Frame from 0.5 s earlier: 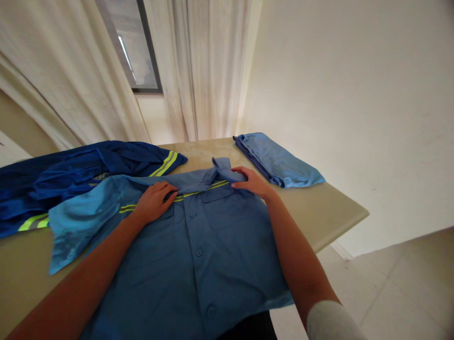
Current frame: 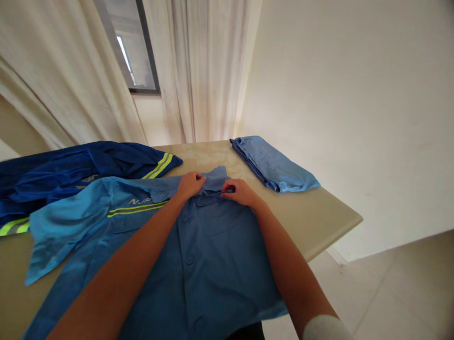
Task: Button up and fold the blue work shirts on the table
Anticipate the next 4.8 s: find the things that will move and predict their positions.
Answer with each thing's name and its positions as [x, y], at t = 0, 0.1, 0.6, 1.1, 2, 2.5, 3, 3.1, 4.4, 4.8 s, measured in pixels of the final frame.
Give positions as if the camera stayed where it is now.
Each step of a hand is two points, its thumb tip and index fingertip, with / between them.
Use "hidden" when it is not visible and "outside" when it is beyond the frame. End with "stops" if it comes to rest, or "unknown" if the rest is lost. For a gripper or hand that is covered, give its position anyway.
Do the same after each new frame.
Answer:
light blue work shirt: [183, 253] [184, 254] [184, 251] [185, 251] [182, 262] [181, 265] [178, 264] [177, 265] [175, 281] [175, 284]
left hand: [205, 178]/[202, 182] [206, 178]/[205, 181] [202, 186]/[202, 175] [216, 190]/[213, 179] unknown
right hand: [221, 196]/[223, 194] [221, 200]/[223, 192] [224, 180]/[221, 182] [218, 191]/[221, 179] [217, 192]/[220, 181] [217, 192]/[220, 181] [214, 185]/[213, 173] [205, 184]/[203, 174] [121, 188]/[126, 190] [121, 190]/[123, 191]

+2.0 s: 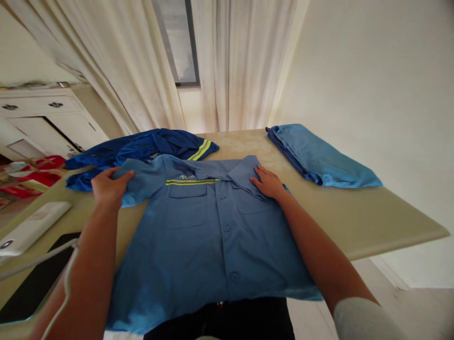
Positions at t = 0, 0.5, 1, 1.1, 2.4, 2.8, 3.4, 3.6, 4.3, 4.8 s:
light blue work shirt: [216, 231] [217, 232] [216, 231] [215, 231] [213, 243] stops
right hand: [251, 177]/[254, 168] [251, 177]/[254, 168] [249, 169]/[249, 159] [242, 167]/[240, 159] [175, 165]/[178, 167] [175, 166]/[175, 167] [173, 168]/[176, 173] stops

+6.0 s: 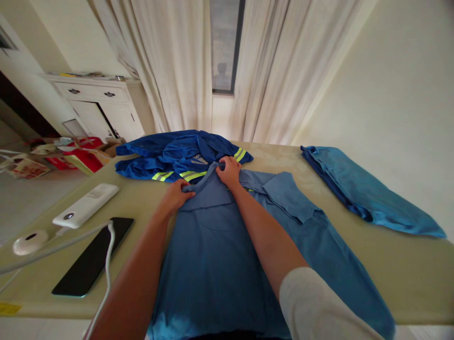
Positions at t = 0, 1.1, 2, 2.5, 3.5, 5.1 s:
light blue work shirt: [243, 253] [271, 290] [296, 330] [277, 318] [292, 288] [268, 294]
left hand: [195, 192]/[191, 188] [210, 194]/[204, 183] [167, 325]/[161, 303] outside/[163, 335] [185, 225]/[176, 213] [223, 213]/[217, 198]
right hand: [219, 166]/[220, 163] [305, 255]/[307, 230] outside/[369, 324] outside [355, 229]/[352, 227] [307, 222]/[298, 202]

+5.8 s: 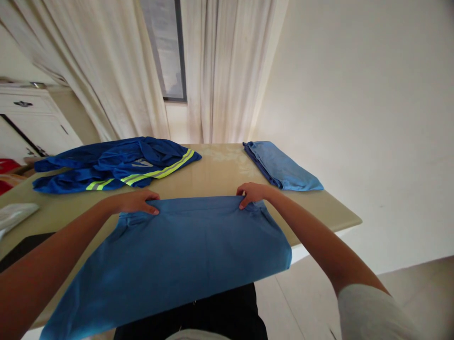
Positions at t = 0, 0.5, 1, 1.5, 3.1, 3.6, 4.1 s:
light blue work shirt: [193, 250] [189, 244] [252, 229] [283, 164] [288, 169] stops
dark blue work shirt with reflective stripes: [138, 162] [138, 162] [138, 162] [138, 162] [206, 207] [206, 176] [209, 199]
left hand: [159, 212]/[158, 209] [167, 200]/[163, 202] [232, 198]/[225, 198] [256, 187]/[261, 190] [176, 183]/[172, 177] [142, 111]/[153, 119] [167, 188]/[167, 187]
right hand: [241, 209]/[237, 198] [241, 219]/[241, 216] [318, 205]/[316, 196] [259, 160]/[265, 155] unknown

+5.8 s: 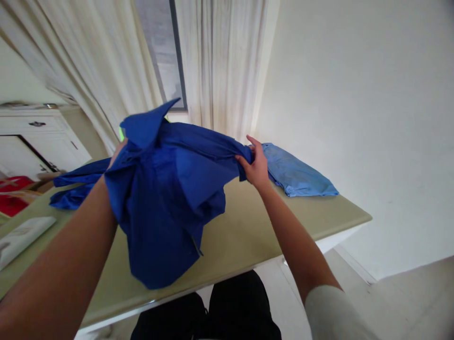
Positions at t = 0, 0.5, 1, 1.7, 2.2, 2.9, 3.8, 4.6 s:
dark blue work shirt with reflective stripes: [170, 184] [190, 197] [207, 195] [220, 201] [221, 193] [229, 202] [220, 227] [218, 222]
right hand: [234, 158]/[245, 140] [215, 212]/[219, 190] [269, 183]/[271, 176] [268, 210]/[260, 201] [266, 200]/[261, 195] [308, 198]/[302, 197] [297, 195]/[297, 194] [272, 161]/[272, 160]

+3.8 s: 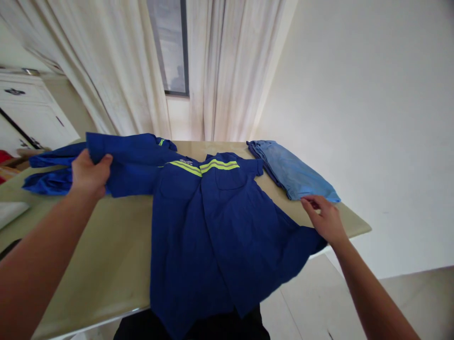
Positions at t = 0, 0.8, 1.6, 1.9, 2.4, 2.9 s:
dark blue work shirt with reflective stripes: [216, 227] [214, 220] [203, 209] [203, 212] [196, 214] [194, 228]
left hand: [116, 155]/[113, 153] [177, 171]/[169, 166] [175, 142]/[170, 124] [185, 200]/[174, 186] [187, 236]/[187, 206] [101, 304]/[106, 321]
right hand: [302, 201]/[301, 200] [276, 161]/[276, 160] [225, 150]/[225, 141] [227, 196]/[228, 185] [258, 257]/[256, 227] [279, 266]/[276, 274]

